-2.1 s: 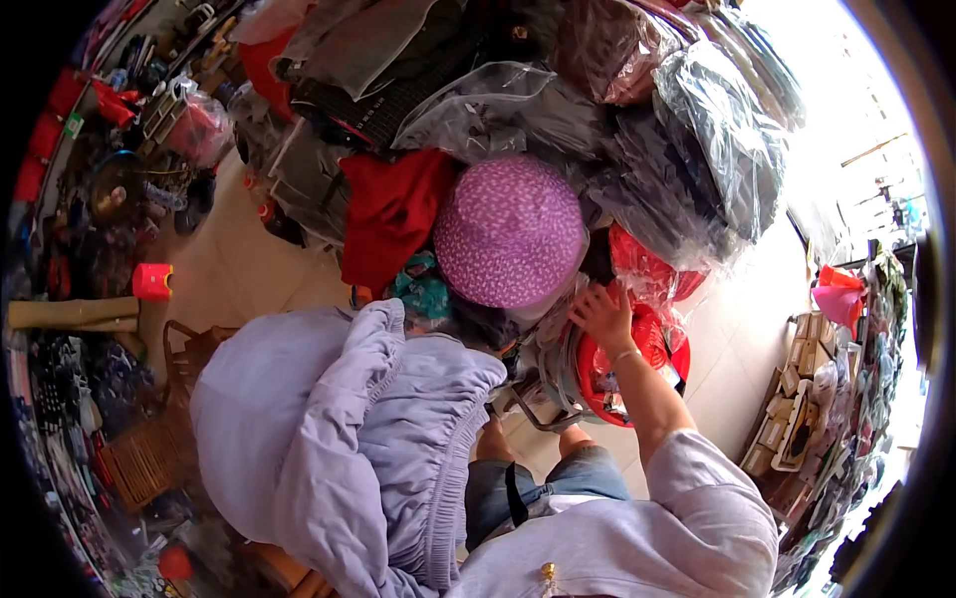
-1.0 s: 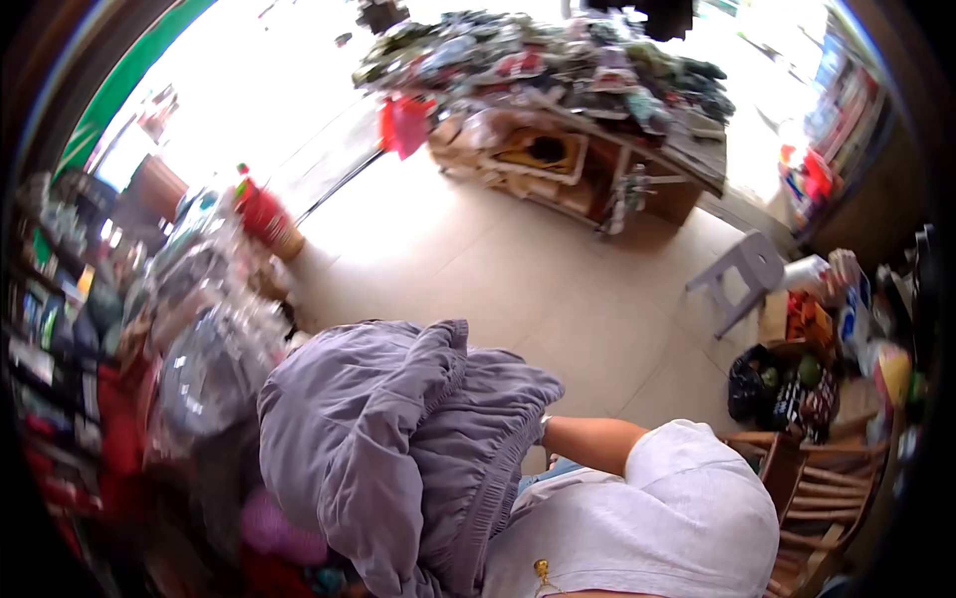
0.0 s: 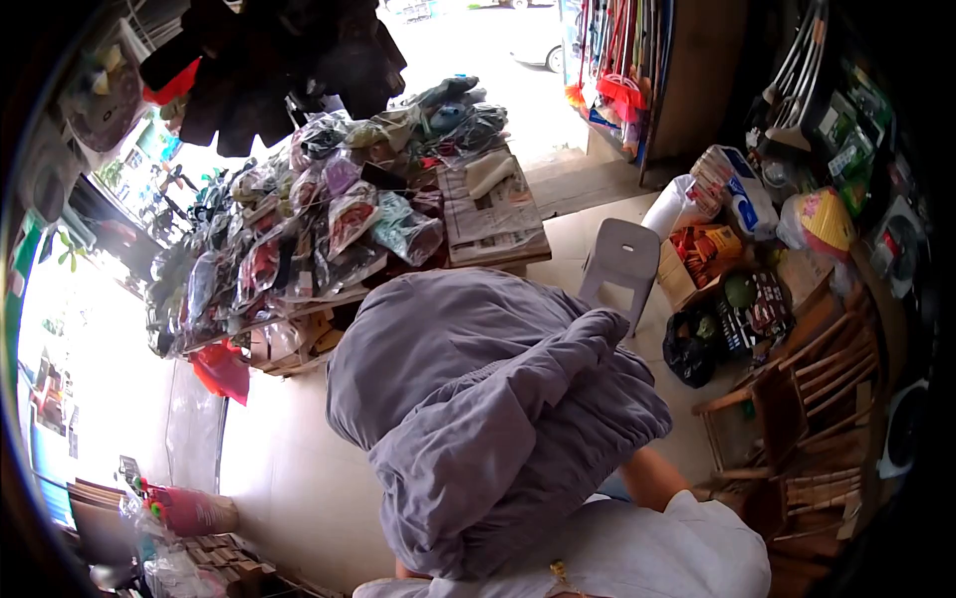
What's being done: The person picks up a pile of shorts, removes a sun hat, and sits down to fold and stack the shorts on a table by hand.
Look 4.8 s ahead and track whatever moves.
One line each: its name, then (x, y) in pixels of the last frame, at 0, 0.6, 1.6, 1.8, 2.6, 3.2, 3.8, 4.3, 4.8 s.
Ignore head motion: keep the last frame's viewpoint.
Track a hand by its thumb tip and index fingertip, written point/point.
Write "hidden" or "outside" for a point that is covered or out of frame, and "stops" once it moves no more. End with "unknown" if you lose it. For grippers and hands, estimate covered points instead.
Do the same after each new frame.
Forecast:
pile of grey shorts: (478, 389) (531, 245) (460, 139) (452, 132) stops
grey shorts: (485, 426) (551, 268) (510, 127) (488, 121) (470, 112) (545, 143) (578, 181) (575, 213) (573, 190)
left hand: (429, 442)/(434, 429) (477, 287)/(475, 290) (459, 176)/(457, 184) (453, 159)/(451, 169) (469, 134)/(461, 127) (557, 160)/(536, 147) (579, 199)/(569, 189) (592, 231)/(583, 234) (587, 223)/(585, 222)
right hand: (578, 370)/(556, 369) (615, 206)/(600, 209) (506, 86)/(499, 90) (491, 88)/(484, 91) (476, 98)/(463, 92) (555, 143)/(551, 134) (578, 173)/(566, 173) (570, 192)/(567, 193) (566, 165)/(563, 166)

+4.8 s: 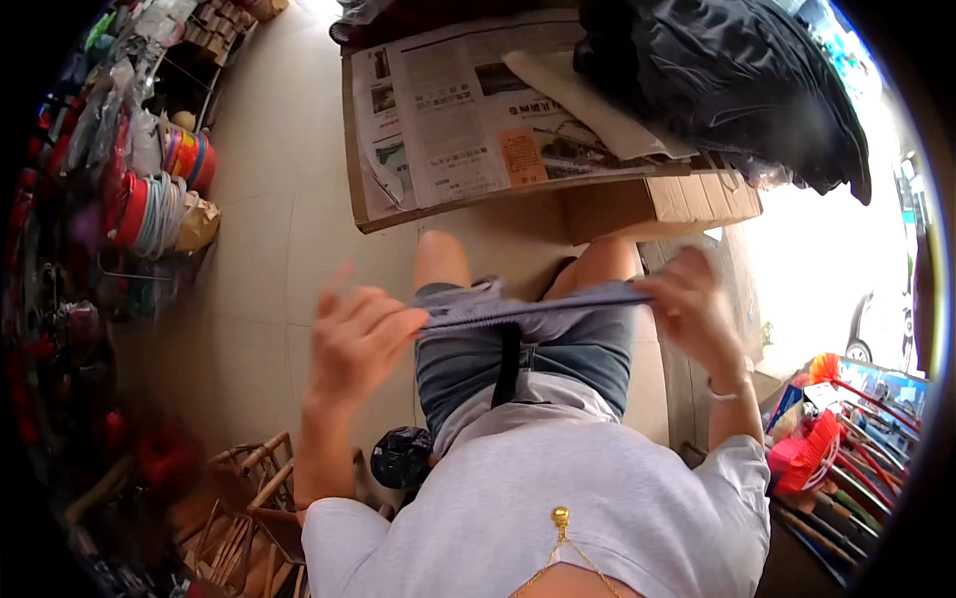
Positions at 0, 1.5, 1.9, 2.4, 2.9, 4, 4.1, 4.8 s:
grey shorts: (526, 311) (491, 200) outside (472, 76) (476, 67) stops
left hand: (415, 332)/(412, 327) (207, 89)/(205, 65) unknown
right hand: (645, 310)/(643, 299) (683, 33)/outside unknown

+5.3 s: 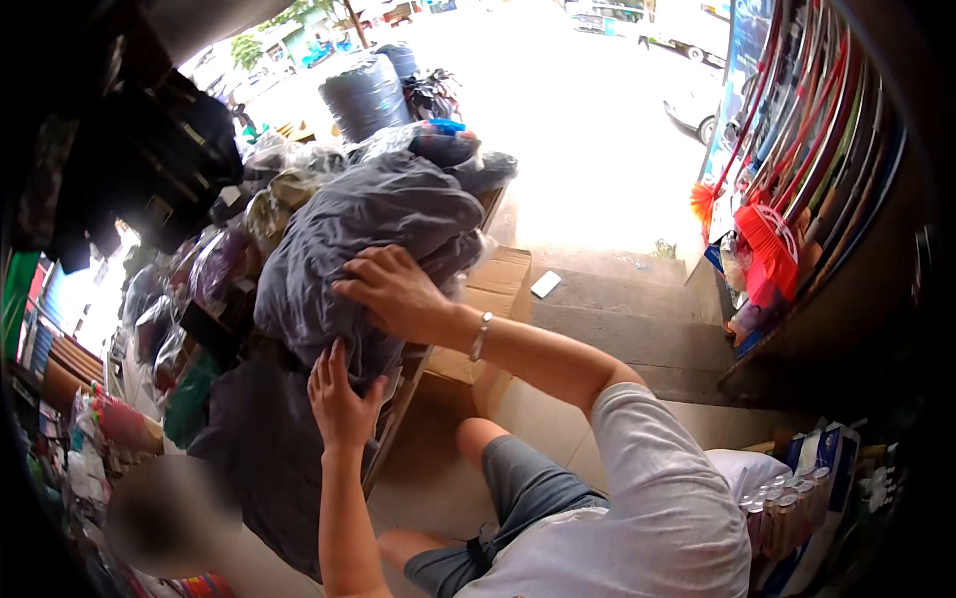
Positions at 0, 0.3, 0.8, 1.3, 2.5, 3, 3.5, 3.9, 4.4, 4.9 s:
grey shorts: (351, 262) (358, 255) (442, 292) (522, 377) (462, 508) (392, 553) outside outside (152, 445) (263, 462)
left hand: (374, 379)/(335, 343) (309, 352)/(304, 335) (247, 500)/(213, 472) (404, 491)/(401, 485) (386, 532)/(372, 510) outside outside outside unknown
right hand: (371, 308)/(336, 283) (358, 295)/(337, 275) (530, 261)/(511, 225) (557, 385)/(541, 378) (532, 390)/(531, 387) (481, 468)/(491, 446) (433, 540)/(430, 517) (405, 555)/(391, 526) (143, 306)/(143, 286) (353, 440)/(335, 432)

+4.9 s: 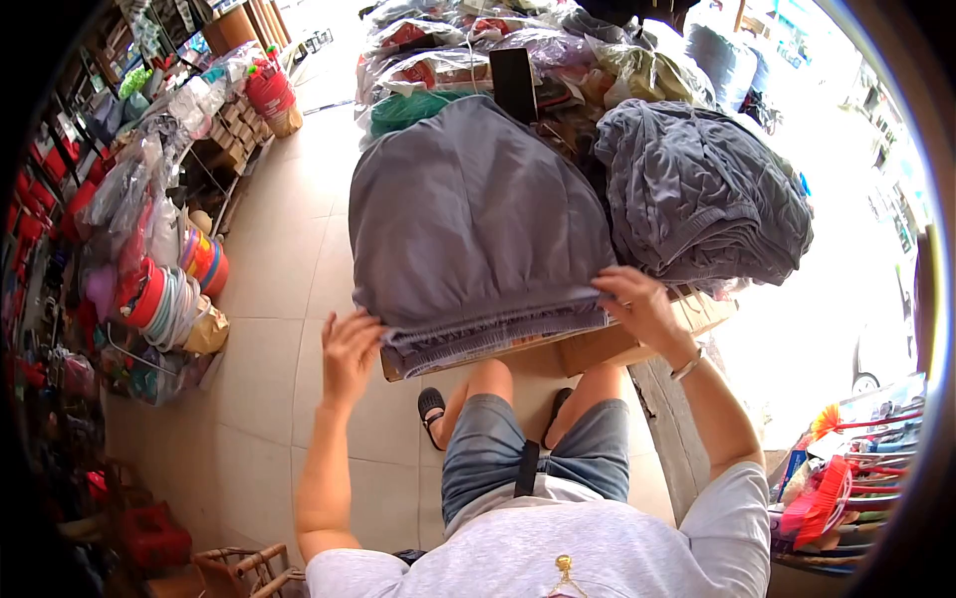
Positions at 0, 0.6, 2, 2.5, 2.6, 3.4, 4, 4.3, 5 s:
grey shorts: (478, 224) (478, 231) (492, 250) stops
grey shorts: hidden hidden (724, 186) (722, 183) (727, 180) (706, 328) (695, 454) (686, 428) (664, 428)
left hand: (379, 336)/(380, 326) (422, 357)/(412, 344) (538, 351)/(534, 289) (538, 352)/(534, 289) (537, 351)/(533, 287) (635, 423)/(644, 420) (655, 405)/(670, 402) (623, 393)/(637, 390) (568, 436)/(573, 431)
right hand: (603, 299)/(599, 278) (605, 317)/(601, 298) (754, 256)/(764, 235) (759, 206)/(757, 184) (769, 195)/(767, 175) (726, 444)/(724, 428) (765, 448)/(768, 427) (758, 446)/(753, 427) (719, 458)/(711, 450)

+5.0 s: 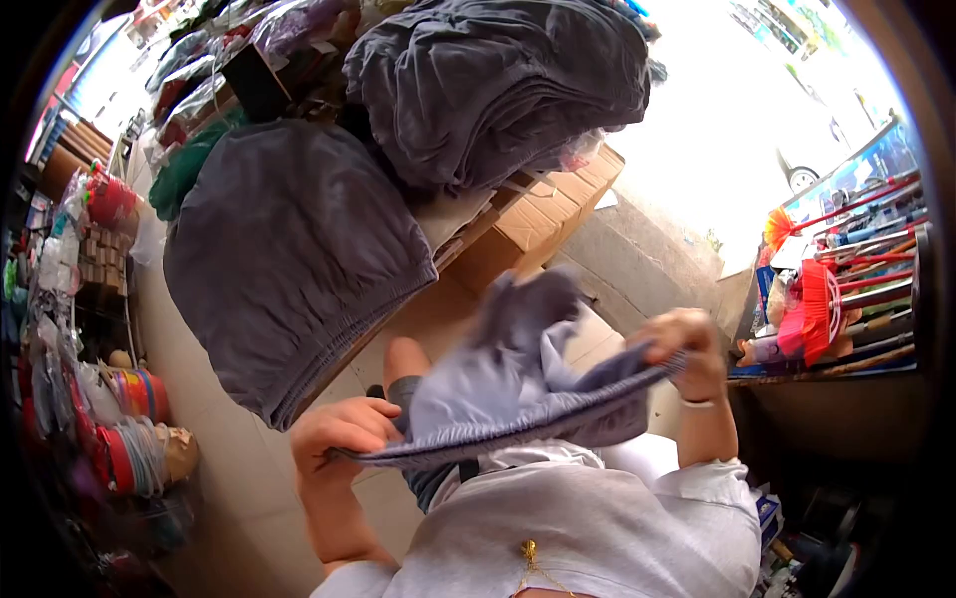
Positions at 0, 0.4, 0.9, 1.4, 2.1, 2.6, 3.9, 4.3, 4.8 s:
grey shorts: (523, 381) (476, 371) (468, 388) (469, 373) (463, 389) (460, 393) (470, 378) (446, 412) (499, 325)
left hand: (406, 439)/(409, 430) (390, 416)/(382, 405) (463, 429)/(454, 434) (464, 412)/(454, 425) (468, 412)/(459, 427) (466, 404)/(457, 421) (461, 406)/(442, 413) (419, 445)/(403, 448) (403, 434)/(383, 409)
right hand: (633, 376)/(616, 370) (574, 384)/(538, 371) (508, 388)/(494, 372) (515, 371)/(504, 354) (555, 275)/(545, 250) (563, 180)/(569, 170) (477, 413)/(445, 385) (498, 351)/(482, 345) (684, 283)/(679, 268)

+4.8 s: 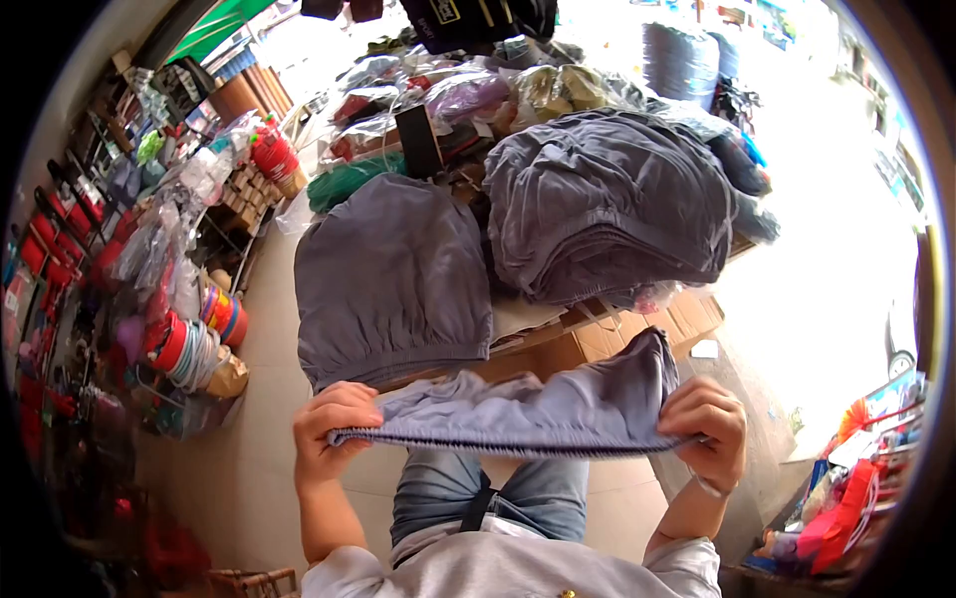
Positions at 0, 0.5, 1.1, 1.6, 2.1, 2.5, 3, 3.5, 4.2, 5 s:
grey shorts: (515, 411) (459, 437) (328, 273) (350, 256) (375, 287) stops
grey shorts: hidden hidden hidden hidden hidden hidden (552, 195) (574, 203) (442, 286) (464, 376)
left hand: (387, 430)/(386, 410) (359, 449)/(357, 439) (177, 228)/(184, 219) (265, 341)/(265, 332) (297, 384)/(306, 371) (371, 350)/(368, 312) (362, 357)/(361, 315) (397, 351)/(394, 311) (483, 398)/(452, 327) (441, 480)/(454, 479)
right hand: (660, 433)/(657, 419) (588, 455)/(595, 449) (412, 118)/(423, 102) (456, 285)/(441, 266) (482, 359)/(466, 333) (423, 339)/(415, 306) (527, 292)/(514, 267) (623, 243)/(621, 202) (438, 420)/(427, 398) (562, 461)/(560, 461)

